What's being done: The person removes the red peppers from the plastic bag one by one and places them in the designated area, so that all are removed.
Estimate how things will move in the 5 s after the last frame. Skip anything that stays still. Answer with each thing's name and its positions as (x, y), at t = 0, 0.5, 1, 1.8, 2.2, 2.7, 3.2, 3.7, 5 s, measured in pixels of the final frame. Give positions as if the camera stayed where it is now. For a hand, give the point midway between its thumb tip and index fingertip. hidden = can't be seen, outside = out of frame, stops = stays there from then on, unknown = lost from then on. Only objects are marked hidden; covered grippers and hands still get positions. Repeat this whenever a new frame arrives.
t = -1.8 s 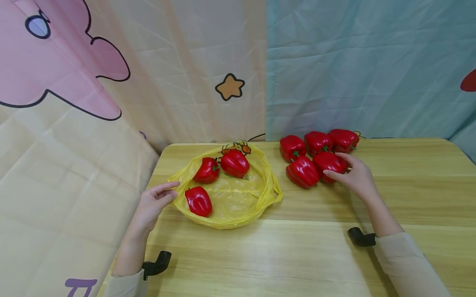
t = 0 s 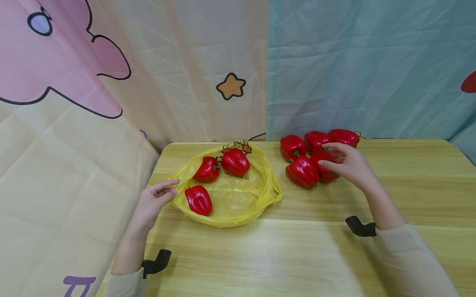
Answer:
right hand: (321, 155) (295, 155) (270, 156) (241, 160) (228, 164) (213, 170) (203, 178) (198, 186) (193, 195)

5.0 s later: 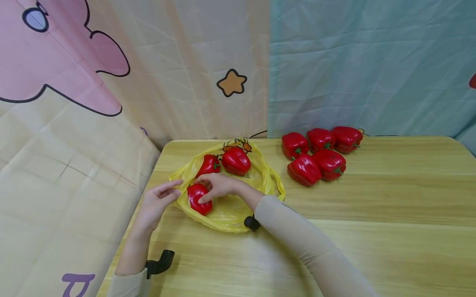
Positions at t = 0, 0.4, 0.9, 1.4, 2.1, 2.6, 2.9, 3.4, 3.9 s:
red bell pepper: (199, 199) (200, 199) (201, 199) (205, 197) (209, 190) (210, 184) (212, 181) (221, 176) (227, 171)
right hand: (194, 194) (196, 196) (199, 195) (204, 193) (208, 186) (210, 179) (212, 174) (221, 169) (228, 164)

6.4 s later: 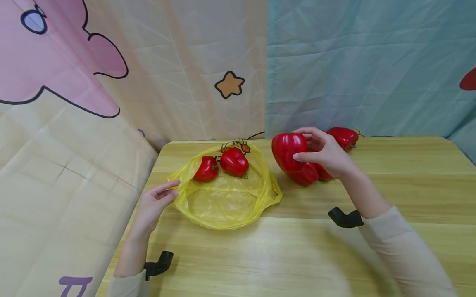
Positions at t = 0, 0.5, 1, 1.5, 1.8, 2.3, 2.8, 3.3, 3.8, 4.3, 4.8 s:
red bell pepper: (289, 152) (309, 153) (321, 153) (334, 156) (341, 159) (352, 162) (360, 165) (366, 166) (363, 169) (358, 169) (355, 164)
right hand: (293, 144) (311, 144) (325, 146) (338, 148) (346, 151) (357, 154) (365, 157) (373, 158) (369, 162) (363, 160) (360, 154)

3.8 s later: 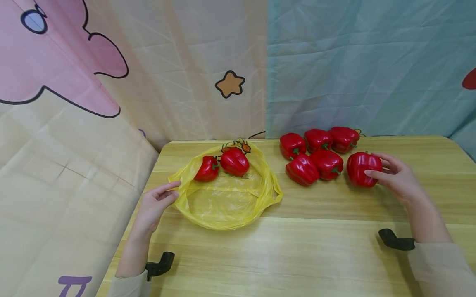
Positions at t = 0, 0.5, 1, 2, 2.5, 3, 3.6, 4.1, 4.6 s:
red bell pepper: (364, 169) (359, 168) (356, 164) stops
right hand: (370, 161) (365, 160) (362, 154) (369, 150) (373, 142) (355, 134) (320, 131) (294, 131) (267, 134)

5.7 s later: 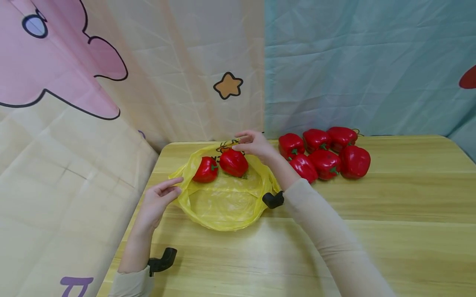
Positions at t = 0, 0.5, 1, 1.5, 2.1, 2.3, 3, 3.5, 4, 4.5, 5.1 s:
red bell pepper: (234, 163) (234, 163) (234, 163) (232, 162) (230, 164) (229, 165) (228, 168) (226, 170) (228, 169) (233, 166) (245, 163)
right hand: (232, 142) (231, 148) (229, 155) (227, 160) (225, 162) (225, 162) (224, 167) (223, 169) (225, 167) (231, 165) (244, 161)

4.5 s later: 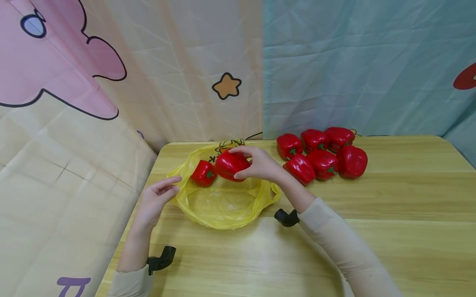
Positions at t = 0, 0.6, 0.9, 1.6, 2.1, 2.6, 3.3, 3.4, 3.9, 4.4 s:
red bell pepper: (232, 166) (244, 163) (249, 163) (268, 162) (282, 164) (297, 166) (309, 172) (311, 174) (314, 182) (317, 189)
right hand: (229, 164) (242, 161) (248, 161) (269, 161) (284, 163) (299, 165) (313, 173) (314, 174) (318, 182) (319, 188)

